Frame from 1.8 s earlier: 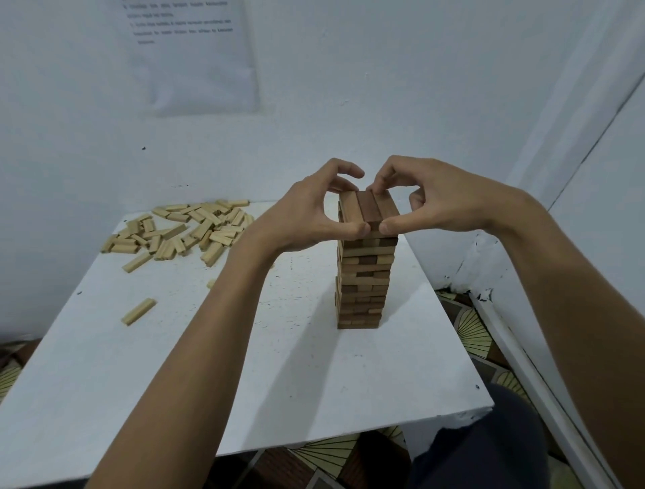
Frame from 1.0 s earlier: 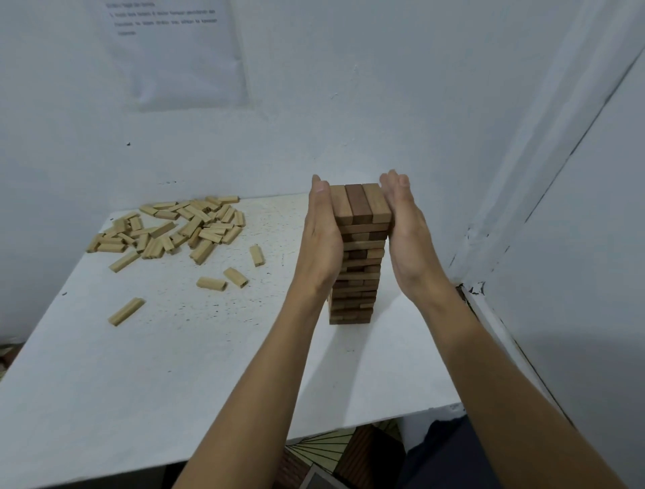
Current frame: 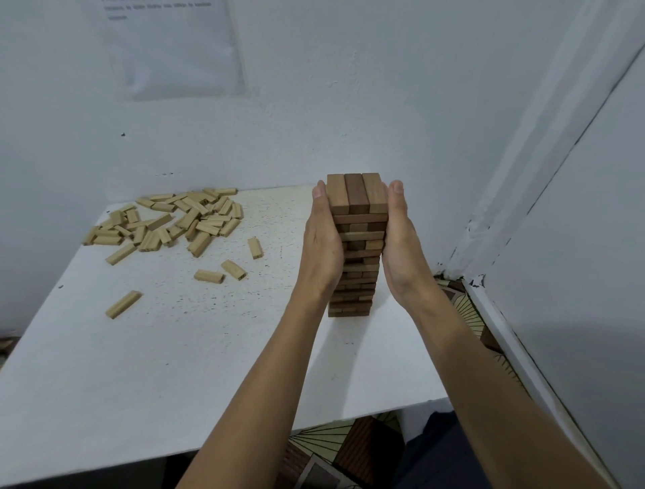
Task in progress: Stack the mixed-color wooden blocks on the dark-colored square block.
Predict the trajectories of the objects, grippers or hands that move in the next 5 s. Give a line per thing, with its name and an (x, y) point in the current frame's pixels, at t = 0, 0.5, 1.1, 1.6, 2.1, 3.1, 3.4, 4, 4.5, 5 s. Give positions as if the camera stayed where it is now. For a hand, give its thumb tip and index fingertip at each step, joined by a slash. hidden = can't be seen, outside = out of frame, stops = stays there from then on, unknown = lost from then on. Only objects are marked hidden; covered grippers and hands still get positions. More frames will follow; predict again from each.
left hand: (318, 187)/(354, 181) (308, 192)/(321, 183) (313, 211)/(343, 203) (314, 213)/(345, 204) (312, 218)/(326, 208) (313, 244)/(346, 237) (311, 253)/(334, 248) (317, 262)/(352, 256) (314, 258)/(349, 255) (287, 310)/(282, 289)
right hand: (388, 181)/(357, 182) (392, 186)/(360, 187) (389, 210)/(347, 207) (388, 209)/(352, 206) (397, 217)/(359, 214) (387, 247)/(349, 240) (389, 251)/(348, 247) (383, 254)/(350, 246) (387, 254)/(347, 249) (375, 322)/(364, 314)

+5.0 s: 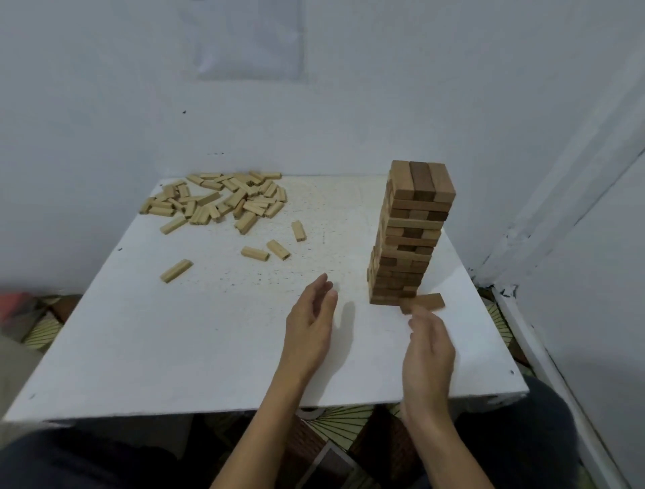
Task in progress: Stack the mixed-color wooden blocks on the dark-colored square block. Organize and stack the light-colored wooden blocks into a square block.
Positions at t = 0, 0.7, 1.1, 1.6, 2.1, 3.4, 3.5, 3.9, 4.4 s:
left hand: (332, 291)/(326, 271) (322, 293)/(317, 273) (351, 260)/(357, 249) (366, 252)/(389, 244) (362, 254)/(396, 258) (380, 304)/(389, 259) (381, 302)/(390, 256) (368, 304)/(358, 263) (265, 289)/(269, 267)
right hand: (420, 310)/(408, 302) (429, 289)/(410, 280) (435, 261)/(397, 254) (428, 256)/(390, 248) (411, 291)/(411, 257) (395, 303)/(403, 254) (394, 303)/(401, 255) (418, 312)/(429, 282) (305, 282)/(299, 276)

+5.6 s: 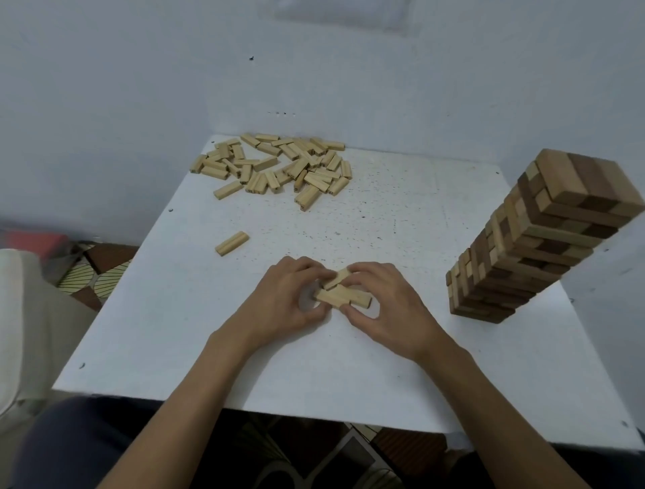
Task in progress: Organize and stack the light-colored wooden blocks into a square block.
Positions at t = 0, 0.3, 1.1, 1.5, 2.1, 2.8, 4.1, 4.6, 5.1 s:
light wooden block: (332, 298) (336, 303) (341, 305) (340, 305) (228, 291) (194, 288) stops
light wooden block: (353, 295) (350, 290) (341, 294) (340, 294) (227, 281) (192, 279) stops
light wooden block: (338, 278) (341, 273) (343, 283) (342, 284) (223, 270) (188, 270) (194, 268) stops
light wooden block: (232, 243) (232, 243) (232, 243) (232, 243) (232, 243) (232, 243) (270, 242) (293, 261) (294, 261)
light wooden block: (304, 195) (304, 195) (304, 195) (304, 195) (304, 195) (304, 195) (288, 255) (295, 271) (296, 272)
light wooden block: (310, 200) (310, 200) (310, 200) (310, 200) (310, 200) (310, 200) (297, 260) (304, 278) (301, 282)
left hand: (331, 302)/(335, 275) (337, 308)/(338, 282) (337, 314)/(336, 289) (334, 315)/(335, 290) (227, 299)/(223, 265) (198, 297)/(196, 268) (267, 239)/(274, 234) (299, 284)/(296, 257) (290, 286)/(293, 260)
right hand: (343, 307)/(343, 285) (353, 309)/(355, 297) (352, 313)/(348, 302) (350, 313)/(349, 299) (241, 290)/(238, 276) (215, 290)/(211, 277) (298, 261)/(286, 249) (311, 282)/(307, 273) (305, 283)/(298, 247)

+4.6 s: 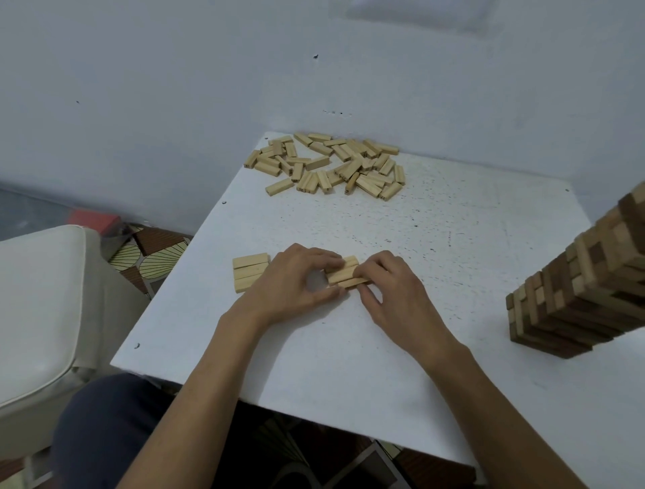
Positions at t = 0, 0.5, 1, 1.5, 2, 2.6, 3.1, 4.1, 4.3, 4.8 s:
light wooden block: (343, 264) (344, 264) (345, 262) (344, 264) (337, 292) (336, 295) (269, 271) (238, 269) stops
light wooden block: (344, 274) (345, 275) (345, 273) (343, 274) (349, 289) (348, 296) (281, 271) (251, 269) stops
light wooden block: (353, 282) (349, 286) (346, 284) (345, 285) (362, 293) (361, 297) (294, 271) (262, 266) stops
left hand: (349, 288)/(346, 260) (339, 290)/(342, 263) (337, 288)/(340, 266) (335, 290)/(341, 263) (333, 289)/(338, 272) (348, 312)/(350, 270) (282, 292)/(279, 243) (257, 290)/(250, 243) (258, 283)/(252, 230) (273, 196)/(278, 184)
right hand: (360, 287)/(357, 278) (354, 288)/(350, 250) (354, 286)/(348, 257) (352, 290)/(350, 272) (345, 307)/(358, 288) (356, 311)/(350, 282) (291, 287)/(281, 257) (253, 289)/(248, 260) (260, 279)/(256, 242) (324, 191)/(314, 172)

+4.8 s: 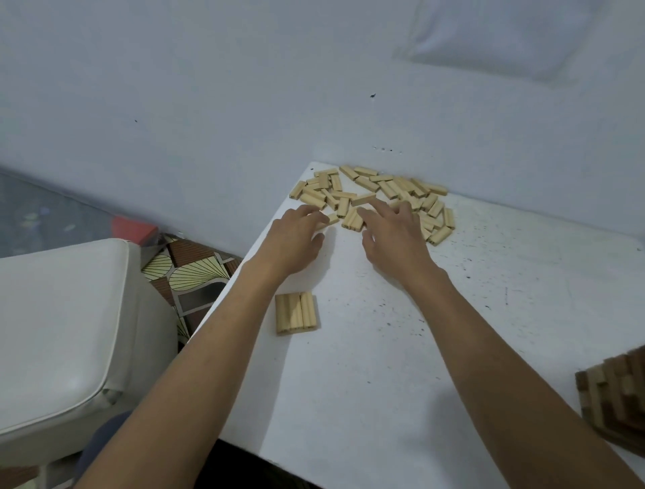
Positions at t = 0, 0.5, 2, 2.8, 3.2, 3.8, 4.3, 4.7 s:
light wooden block: (329, 220) (332, 233) (390, 346) (296, 317) (295, 318) stops
light wooden block: (349, 219) (341, 227) (386, 334) (294, 305) (293, 307) (294, 308) (299, 310) (299, 310)
light wooden block: (358, 222) (349, 234) (381, 322) (290, 292) (289, 294) (289, 296) hidden hidden
left hand: (318, 232)/(324, 219) (336, 246)/(334, 235) (382, 351)/(381, 317) (293, 331)/(288, 282) (290, 330)/(287, 287) (294, 332)/(290, 293) (326, 280)/(323, 251) (370, 235)/(374, 213)
right hand: (371, 231)/(362, 211) (361, 235)/(351, 235) (394, 353)/(387, 333) (305, 323)/(303, 299) (304, 322)/(301, 299) (303, 328)/(302, 305) (362, 258)/(361, 244) (389, 222)/(400, 199)

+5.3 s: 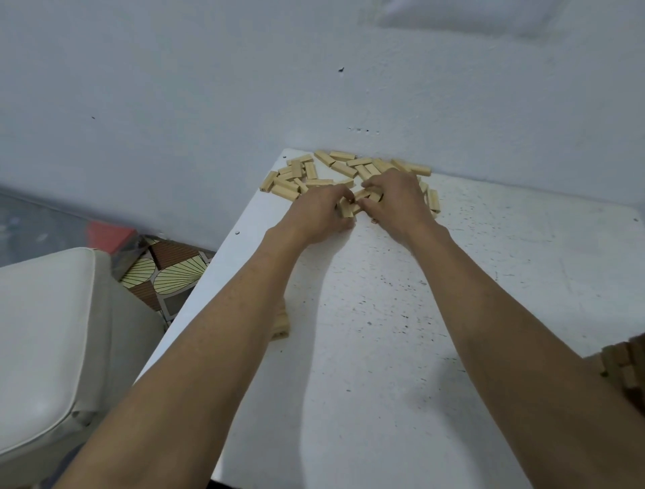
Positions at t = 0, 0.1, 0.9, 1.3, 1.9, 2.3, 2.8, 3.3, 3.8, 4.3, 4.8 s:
light wooden block: (346, 209) (345, 209) (346, 256) (355, 309) (363, 318) (362, 322) (335, 314) (253, 305) (254, 303) (254, 305) (254, 310)
light wooden block: (358, 206) (357, 206) (366, 273) (374, 320) (378, 323) (377, 326) (350, 315) (268, 303) (267, 301) (269, 303) (269, 307)
light wooden block: (369, 194) (367, 194) (381, 269) (394, 315) (391, 323) (390, 329) (365, 317) (283, 303) stops
left hand: (354, 221)/(351, 200) (352, 221)/(351, 201) (354, 280)/(354, 238) (362, 331)/(369, 285) (376, 342)/(384, 298) (382, 348)/(385, 303) (354, 345)/(354, 283) (270, 336)/(260, 276) (262, 334)/(261, 282) (271, 338)/(268, 276) (283, 227)/(288, 219)
right hand: (360, 197)/(364, 184) (357, 198)/(358, 183) (362, 278)/(357, 267) (385, 330)/(372, 303) (386, 340)/(378, 310) (385, 352)/(383, 334) (361, 350)/(357, 324) (273, 331)/(266, 302) (266, 332)/(261, 302) (268, 335)/(262, 296) (312, 223)/(309, 198)

